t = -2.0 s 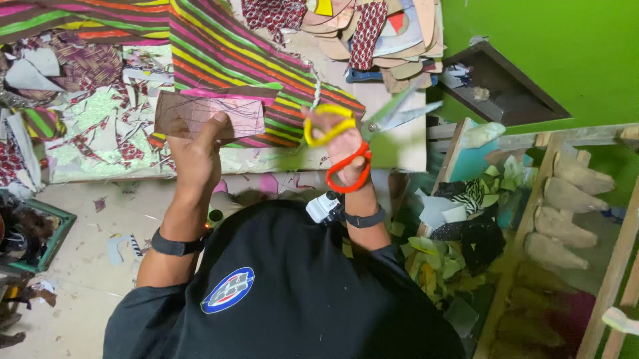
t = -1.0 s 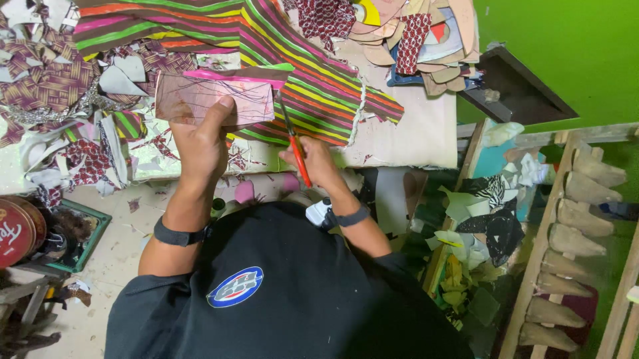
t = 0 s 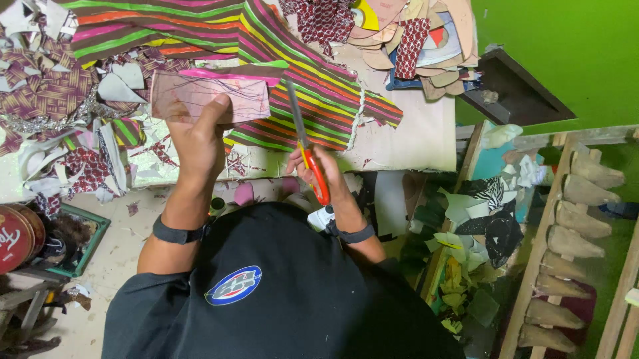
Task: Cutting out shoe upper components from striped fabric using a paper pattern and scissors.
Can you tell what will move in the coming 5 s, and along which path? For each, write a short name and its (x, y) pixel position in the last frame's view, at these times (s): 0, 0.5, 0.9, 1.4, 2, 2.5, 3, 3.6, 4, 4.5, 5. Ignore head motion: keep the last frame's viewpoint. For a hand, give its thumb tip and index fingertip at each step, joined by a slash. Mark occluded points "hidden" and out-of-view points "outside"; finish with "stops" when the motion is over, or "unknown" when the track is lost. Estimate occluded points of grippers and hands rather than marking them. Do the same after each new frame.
orange and yellow scissors: (305, 146) (289, 147) (288, 141) (284, 140) (285, 141) (285, 141) (285, 143) (290, 148) (301, 154) (299, 157) (297, 161)
left hand: (223, 101)/(202, 83) (222, 101)/(206, 82) (223, 99)/(206, 86) (219, 98)/(202, 84) (223, 100)/(208, 90) (224, 102)/(212, 93) (225, 104)/(209, 88) (220, 106)/(204, 89) (216, 106)/(207, 89) (217, 107)/(211, 91) (216, 108)/(214, 90)
right hand: (308, 173)/(293, 155) (296, 182)/(279, 160) (293, 173)/(276, 155) (283, 165)/(277, 156) (278, 164)/(280, 163) (280, 168)/(278, 160) (287, 160)/(278, 160) (292, 172)/(281, 165) (327, 189)/(295, 175) (325, 190)/(298, 178) (320, 194)/(300, 184)

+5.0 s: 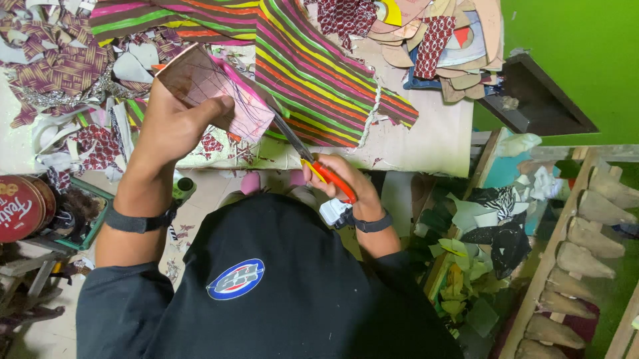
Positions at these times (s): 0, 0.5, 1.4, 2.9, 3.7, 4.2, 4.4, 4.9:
orange and yellow scissors: (308, 157) (309, 158) (302, 157) (347, 96) (337, 97) (312, 159) (301, 165) (300, 157)
pink paper pattern with striped fabric piece: (217, 91) (221, 93) (216, 92) (300, 98) (293, 99) (241, 50) (242, 48) (243, 54)
left hand: (227, 98)/(225, 80) (228, 100)/(227, 80) (225, 103)/(225, 83) (289, 124)/(291, 85) (293, 124)/(287, 79) (243, 64)/(222, 10) (243, 57)/(222, 4) (250, 69)/(228, 24)
right hand: (329, 193)/(309, 180) (355, 197)/(304, 179) (329, 203)/(305, 182) (311, 131)/(327, 121) (304, 130)/(322, 124) (319, 182)/(306, 177) (305, 189)/(295, 183) (324, 176)/(288, 186)

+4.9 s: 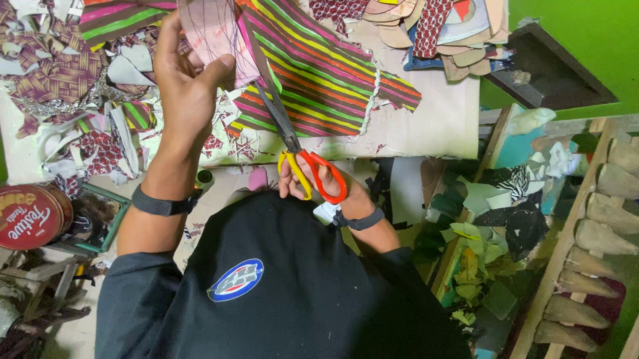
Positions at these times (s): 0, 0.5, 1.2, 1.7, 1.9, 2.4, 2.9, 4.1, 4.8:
pink paper pattern with striped fabric piece: (220, 42) (222, 47) (226, 49) (226, 51) (226, 51) (232, 52) (231, 53) (233, 58) (229, 59)
left hand: (229, 57)/(200, 11) (232, 67)/(204, 26) (238, 75)/(214, 33) (237, 75)/(213, 33) (238, 77)/(214, 35) (239, 77)/(219, 38) (240, 77)/(218, 33) (244, 83)/(225, 41) (238, 83)/(219, 44)
right hand: (318, 163)/(284, 177) (323, 172)/(283, 167) (294, 180)/(285, 157) (288, 169)/(290, 160) (285, 168)/(292, 163) (292, 182)/(292, 160) (293, 189)/(290, 162) (295, 189)/(285, 162) (302, 192)/(284, 161)

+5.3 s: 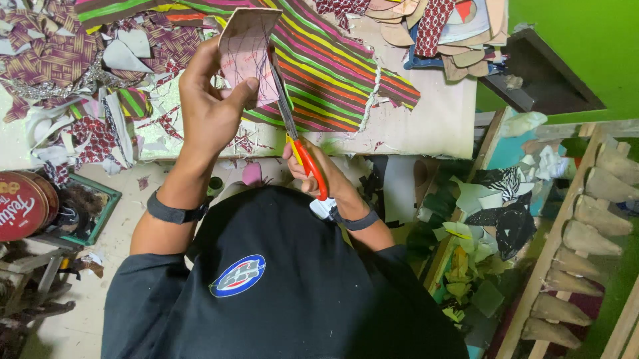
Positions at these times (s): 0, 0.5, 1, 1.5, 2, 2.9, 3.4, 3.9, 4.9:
orange and yellow scissors: (293, 134) (291, 134) (292, 139) (305, 129) (307, 138) stops
pink paper pattern with striped fabric piece: (248, 56) (239, 53) (239, 59) (242, 65) (251, 69) (253, 69) (254, 70) (256, 69) (264, 75)
left hand: (254, 81)/(239, 39) (251, 77)/(227, 36) (251, 83)/(229, 44) (257, 83)/(232, 49) (265, 92)/(242, 55) (265, 91)/(246, 59) (264, 91)/(246, 58) (265, 89)/(248, 56) (271, 92)/(257, 58)
right hand: (309, 191)/(285, 158) (298, 190)/(285, 155) (290, 166)/(285, 154) (303, 156)/(319, 137) (311, 156)/(307, 151) (307, 162)/(300, 157) (315, 173)/(301, 161) (313, 173)/(301, 165) (303, 172)/(302, 163)

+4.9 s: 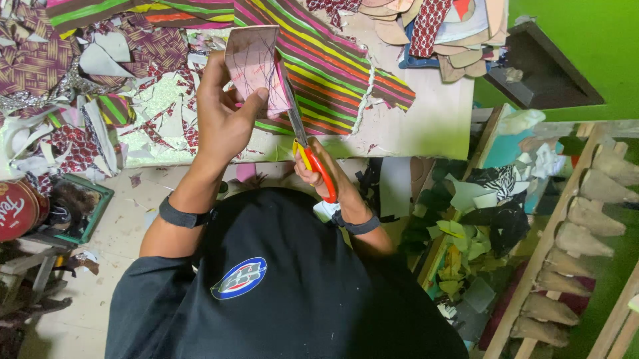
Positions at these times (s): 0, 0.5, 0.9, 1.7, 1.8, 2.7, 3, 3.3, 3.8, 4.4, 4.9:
orange and yellow scissors: (301, 137) (313, 142) (351, 144) (437, 94) (436, 90) (444, 90) (449, 91) (436, 97) (454, 98) (468, 84) (475, 73)
pink paper pattern with striped fabric piece: (257, 72) (252, 68) (287, 70) (410, 138) (408, 139) (390, 139) (392, 140) (395, 140) (393, 147) (406, 135) (402, 128)
left hand: (265, 89)/(249, 54) (268, 92)/(248, 56) (307, 94)/(283, 53) (413, 155)/(415, 130) (413, 154)/(415, 131) (379, 159)/(387, 115) (382, 163)/(399, 106) (388, 160)/(401, 104) (386, 161)/(386, 131) (413, 130)/(414, 121) (396, 119)/(401, 105)
right hand: (301, 169)/(300, 160) (313, 164)/(311, 154) (371, 138)/(355, 158) (432, 135)/(425, 109) (424, 132)/(421, 108) (415, 116)/(433, 102) (419, 117)/(434, 102) (410, 131)/(435, 106) (422, 132)/(441, 102) (430, 121)/(454, 97) (447, 106)/(458, 85)

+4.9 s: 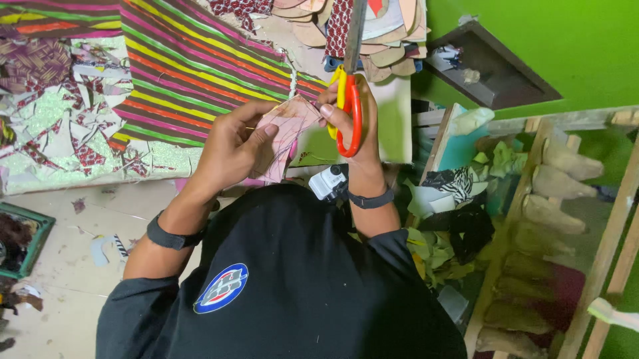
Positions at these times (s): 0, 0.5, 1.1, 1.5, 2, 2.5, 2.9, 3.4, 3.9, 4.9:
orange and yellow scissors: (349, 72) (349, 76) (349, 73) (321, 77) (330, 68) (325, 68) (335, 70) (347, 70) (316, 80) (312, 89)
pink paper pattern with striped fabric piece: (286, 136) (277, 130) (281, 129) (283, 133) (290, 123) (289, 125) (278, 107) (286, 136) (286, 150) (285, 152)
left hand: (276, 126)/(283, 110) (265, 117)/(274, 103) (267, 115)/(278, 104) (276, 115)/(285, 109) (280, 124)/(283, 109) (282, 150)/(286, 124) (273, 142)/(272, 113) (270, 161)/(278, 123) (268, 172)/(280, 113) (284, 149)/(286, 121)
right hand: (327, 108)/(337, 86) (323, 108)/(341, 88) (325, 103)/(339, 83) (311, 119)/(316, 85) (312, 108)/(326, 81) (309, 100)/(326, 72) (315, 83)/(330, 55) (329, 88)/(334, 60) (309, 121)/(307, 85) (302, 119)/(314, 100)

